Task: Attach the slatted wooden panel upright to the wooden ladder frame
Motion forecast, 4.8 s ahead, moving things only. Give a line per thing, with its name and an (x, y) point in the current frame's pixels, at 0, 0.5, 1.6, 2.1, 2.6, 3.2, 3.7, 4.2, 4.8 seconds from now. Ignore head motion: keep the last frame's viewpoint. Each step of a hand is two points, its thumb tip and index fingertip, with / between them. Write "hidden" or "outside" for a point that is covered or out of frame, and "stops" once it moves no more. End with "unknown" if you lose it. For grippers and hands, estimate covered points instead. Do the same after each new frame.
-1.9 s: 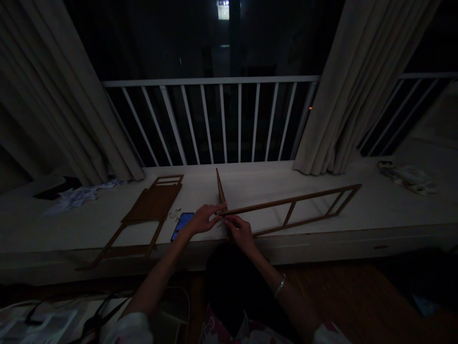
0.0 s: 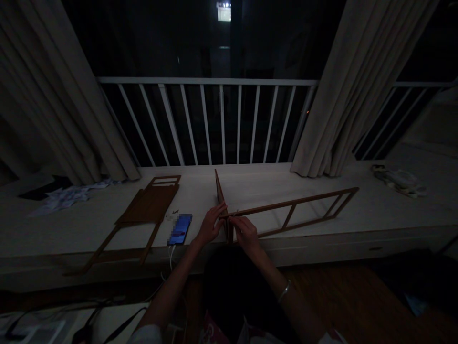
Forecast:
small metal hex key: (233, 214) (233, 220) (227, 222) (224, 221) (223, 221) (225, 217) (228, 217) (232, 219) (227, 223)

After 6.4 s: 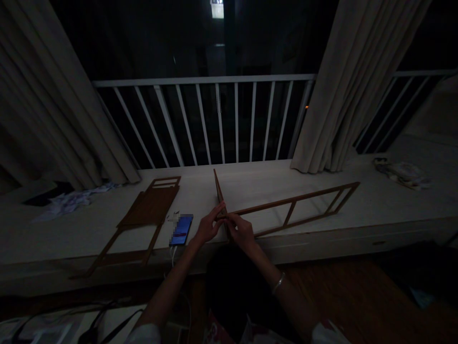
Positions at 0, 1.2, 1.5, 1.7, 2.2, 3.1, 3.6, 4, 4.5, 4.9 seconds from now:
small metal hex key: (223, 219) (228, 219) (227, 221) (225, 221) (224, 221) (226, 215) (232, 217) (233, 220) (229, 220) (227, 221)
right hand: (228, 222)/(225, 217) (230, 223)/(228, 225) (230, 222)/(230, 218) (230, 222)/(227, 220) (230, 225)/(225, 221) (231, 222)/(228, 215) (235, 221)/(232, 215) (235, 223)/(233, 223) (229, 223)/(226, 229) (230, 223)/(227, 224)

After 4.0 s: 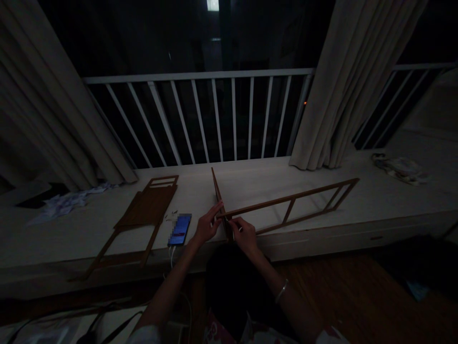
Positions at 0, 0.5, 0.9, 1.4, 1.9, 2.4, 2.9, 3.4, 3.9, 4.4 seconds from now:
small metal hex key: (230, 220) (226, 221) (224, 221) (221, 222) (219, 223) stops
right hand: (233, 223)/(230, 224) (226, 224)/(224, 230) (228, 223)/(224, 225) (228, 220)/(233, 218) (228, 218)/(231, 219) (228, 219)/(220, 223) (225, 216)/(220, 229) unknown

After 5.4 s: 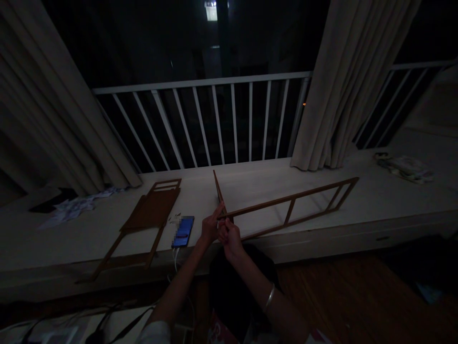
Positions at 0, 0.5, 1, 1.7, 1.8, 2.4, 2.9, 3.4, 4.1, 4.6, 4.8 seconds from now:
wooden ladder frame: (289, 210) (290, 211) (292, 212) (292, 212) (293, 212) (292, 211) (281, 206) (274, 203) (279, 208) (283, 207) (283, 207)
small metal hex key: (220, 223) (221, 223) (221, 221) (221, 221) (221, 222) (220, 222) (224, 218) (231, 219) (223, 222) (226, 219) (227, 220)
right hand: (227, 216)/(221, 225) (227, 215)/(222, 224) (227, 217)/(224, 224) (228, 217)/(225, 225) (228, 218)/(225, 224) (228, 218)/(224, 226) (229, 215)/(225, 223) (234, 217)/(232, 216) (228, 228)/(226, 225) (228, 228)/(225, 228) (228, 228)/(226, 229)

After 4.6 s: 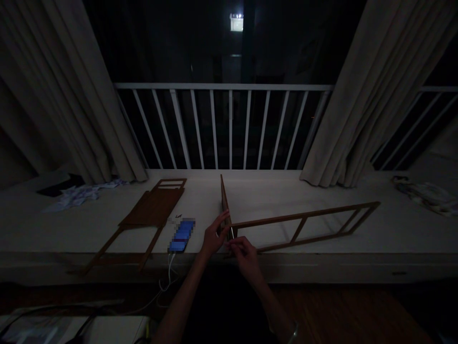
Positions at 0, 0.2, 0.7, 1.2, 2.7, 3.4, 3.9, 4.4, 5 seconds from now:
right hand: (234, 244)/(231, 244) (235, 245)/(232, 245) (234, 246)/(231, 245) (236, 244)/(234, 243) (235, 241)/(236, 244) (237, 245)/(236, 245) (234, 241)/(236, 245) (234, 235)/(236, 241) (232, 235)/(236, 238)

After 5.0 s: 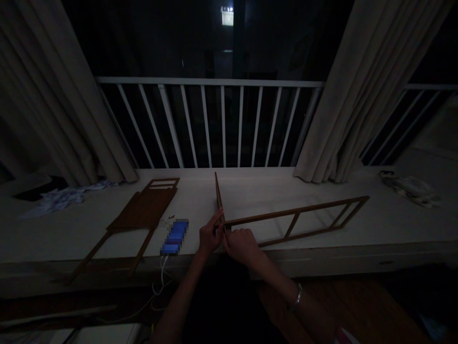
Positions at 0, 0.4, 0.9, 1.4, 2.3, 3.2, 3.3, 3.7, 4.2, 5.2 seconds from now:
small metal hex key: (225, 231) (224, 231) (225, 230) (225, 230) (226, 233) (226, 233) (225, 232) (225, 233) (226, 240) (233, 254)
right hand: (225, 236)/(229, 239) (225, 237)/(229, 238) (230, 237)/(229, 237) (229, 237)/(227, 235) (226, 235)/(227, 244) (226, 238)/(229, 242) (226, 237)/(229, 242) (225, 237)/(228, 241) (229, 244)/(229, 251) (243, 250)/(233, 253)

